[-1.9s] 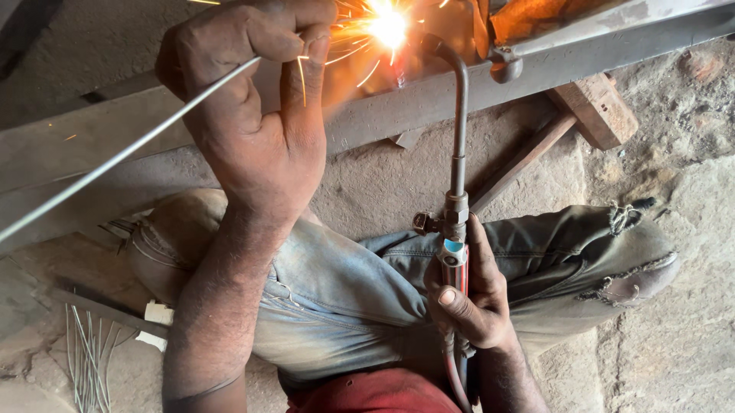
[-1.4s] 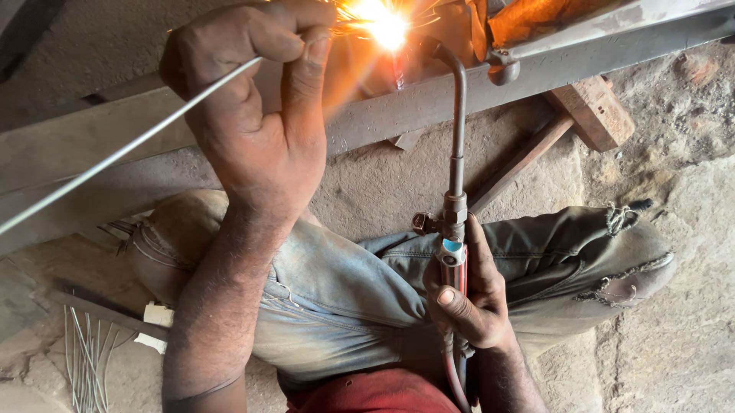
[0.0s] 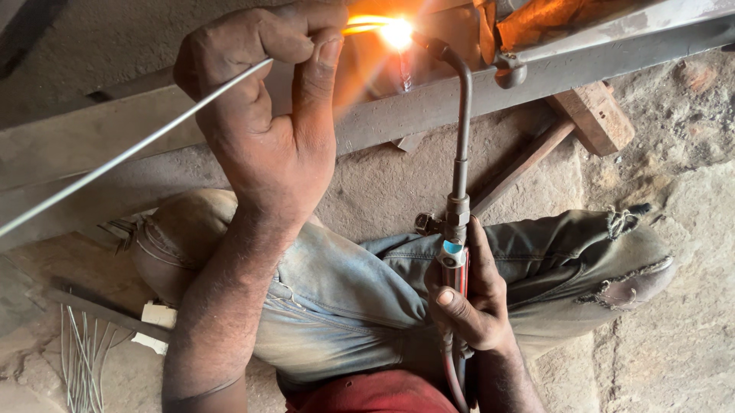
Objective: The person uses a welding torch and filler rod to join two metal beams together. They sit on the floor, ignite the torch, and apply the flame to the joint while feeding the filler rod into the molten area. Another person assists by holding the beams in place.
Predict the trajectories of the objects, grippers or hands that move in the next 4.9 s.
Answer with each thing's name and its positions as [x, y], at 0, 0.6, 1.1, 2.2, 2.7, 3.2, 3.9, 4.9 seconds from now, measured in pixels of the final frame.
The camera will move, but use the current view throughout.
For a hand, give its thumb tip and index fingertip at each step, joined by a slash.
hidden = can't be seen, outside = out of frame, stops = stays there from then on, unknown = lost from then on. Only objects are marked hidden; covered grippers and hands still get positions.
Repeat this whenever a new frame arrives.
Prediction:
gas welding torch with red handle: [457, 220] [460, 223] [459, 227] [463, 246] [459, 275] [474, 294] [468, 291] [473, 288]
thin metal filler rod: [178, 119] [183, 123] [165, 111] [146, 266] [383, 312] [470, 394] [446, 406] [400, 404]
left hand: [337, 45]/[302, 50] [344, 48]/[317, 55] [283, 46]/[243, 59] [261, 210]/[252, 203] [462, 329]/[465, 317] [475, 360]/[495, 345] [471, 368]/[490, 360] [441, 383]/[433, 349]
right hand: [442, 296]/[473, 216] [444, 295]/[475, 216] [440, 294]/[475, 236] [455, 326]/[480, 230] [449, 342]/[466, 270] [465, 360]/[462, 314] [460, 361]/[483, 297] [473, 366]/[477, 289]

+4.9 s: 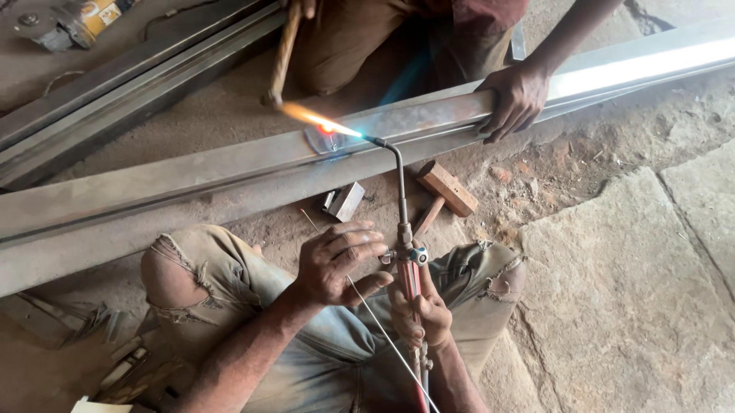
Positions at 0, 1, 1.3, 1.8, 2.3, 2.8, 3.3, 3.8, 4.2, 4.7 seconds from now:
gas welding torch with red handle: [405, 241] [398, 257] [397, 255] [398, 259] [401, 260] [398, 259] [399, 243] [397, 253] [393, 251] [388, 240]
thin metal filler rod: [367, 309] [343, 325] [343, 324] [339, 320] [337, 320] [336, 319] [351, 319] [344, 318] [339, 314] [334, 325]
left hand: [392, 276]/[380, 247] [363, 284]/[363, 261] [363, 285]/[362, 260] [359, 288]/[361, 262] [356, 291]/[360, 262] [357, 293]/[360, 263] [366, 275]/[367, 249] [361, 281]/[363, 256] [356, 283]/[360, 255] [343, 275]/[353, 249]
right hand: [423, 302]/[410, 250] [418, 318]/[406, 260] [418, 318]/[405, 257] [420, 324]/[406, 262] [421, 322]/[407, 261] [418, 321]/[407, 260] [416, 311]/[402, 263] [418, 315]/[405, 254] [415, 313]/[401, 252] [408, 304]/[386, 265]

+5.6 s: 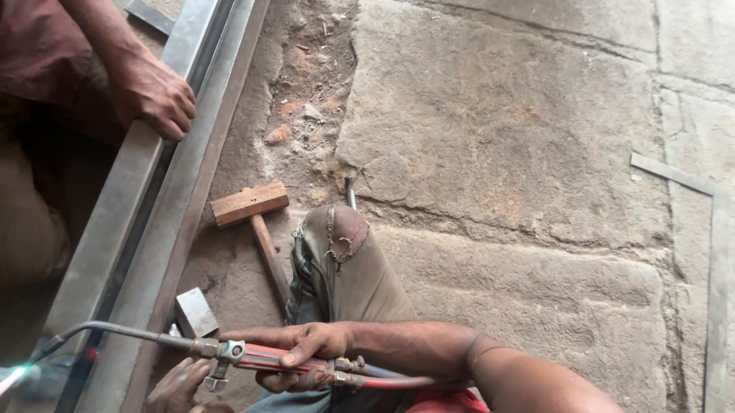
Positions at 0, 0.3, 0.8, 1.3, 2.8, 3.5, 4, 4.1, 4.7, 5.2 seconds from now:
gas welding torch with red handle: [209, 348] [208, 344] [203, 344] [227, 332] [206, 340] [205, 345] [202, 350] [200, 352] [217, 344] [214, 343]
left hand: [207, 386]/[206, 363] [197, 383]/[198, 361] [193, 386]/[197, 364] [193, 386]/[207, 365] [171, 396]/[189, 368] [177, 390]/[193, 365] [177, 398]/[191, 370] [175, 401]/[188, 373] [191, 382]/[207, 365] [189, 396]/[204, 367]
right hand: [285, 360]/[224, 344] [286, 358]/[223, 341] [283, 357]/[218, 344] [291, 346]/[242, 329] [275, 350]/[217, 336] [275, 353]/[216, 341] [272, 355]/[215, 345] [270, 357]/[212, 347] [280, 353]/[230, 338] [278, 351]/[228, 338]

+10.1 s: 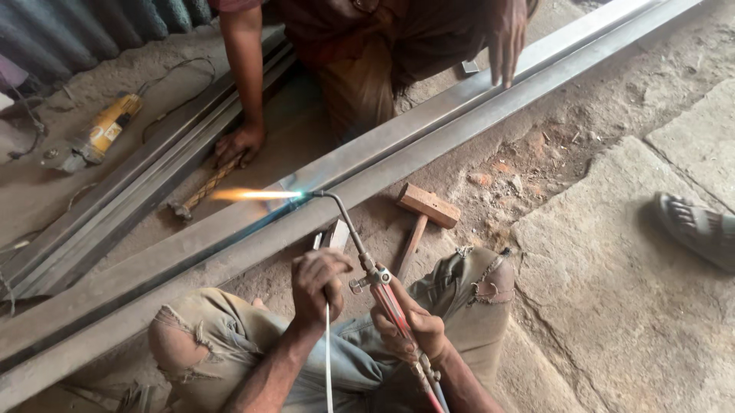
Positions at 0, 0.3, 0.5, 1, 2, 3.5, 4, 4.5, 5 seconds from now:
gas welding torch with red handle: [370, 266] [375, 263] [376, 258] [375, 260] [374, 262] [380, 253] [356, 240] [360, 249] [364, 257]
thin metal filler rod: [327, 327] [315, 325] [313, 327] [309, 321] [304, 323] [316, 294] [338, 307] [361, 320] [387, 335]
left hand: [337, 270]/[347, 268] [326, 259]/[340, 262] [326, 262]/[340, 263] [324, 265]/[341, 265] [321, 268]/[340, 264] [348, 255]/[347, 247] [341, 254]/[337, 245] unknown
right hand: [416, 317]/[377, 273] [418, 313]/[385, 267] [417, 314]/[385, 269] [419, 314]/[383, 265] [419, 315]/[382, 268] [421, 303]/[390, 263] [390, 295]/[367, 263] unknown

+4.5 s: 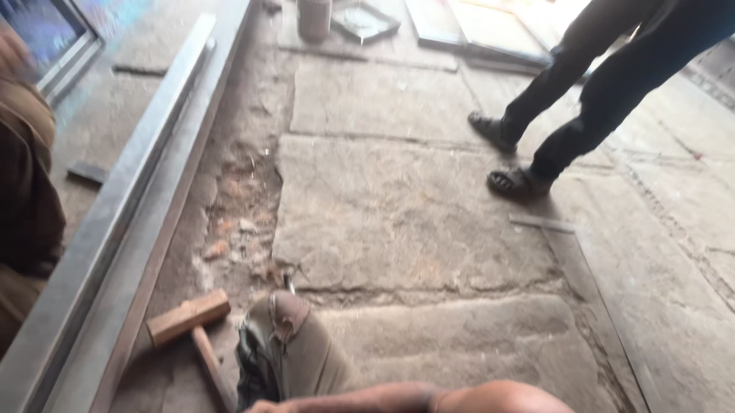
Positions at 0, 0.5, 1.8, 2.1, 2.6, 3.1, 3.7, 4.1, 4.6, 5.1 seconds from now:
gas welding torch with red handle: [206, 387] [219, 389] [229, 391] [217, 398] [228, 379] [227, 378] [224, 384] [246, 393] [235, 383] [228, 382]
thin metal filler rod: outside outside outside outside outside outside outside outside outside [270, 410]

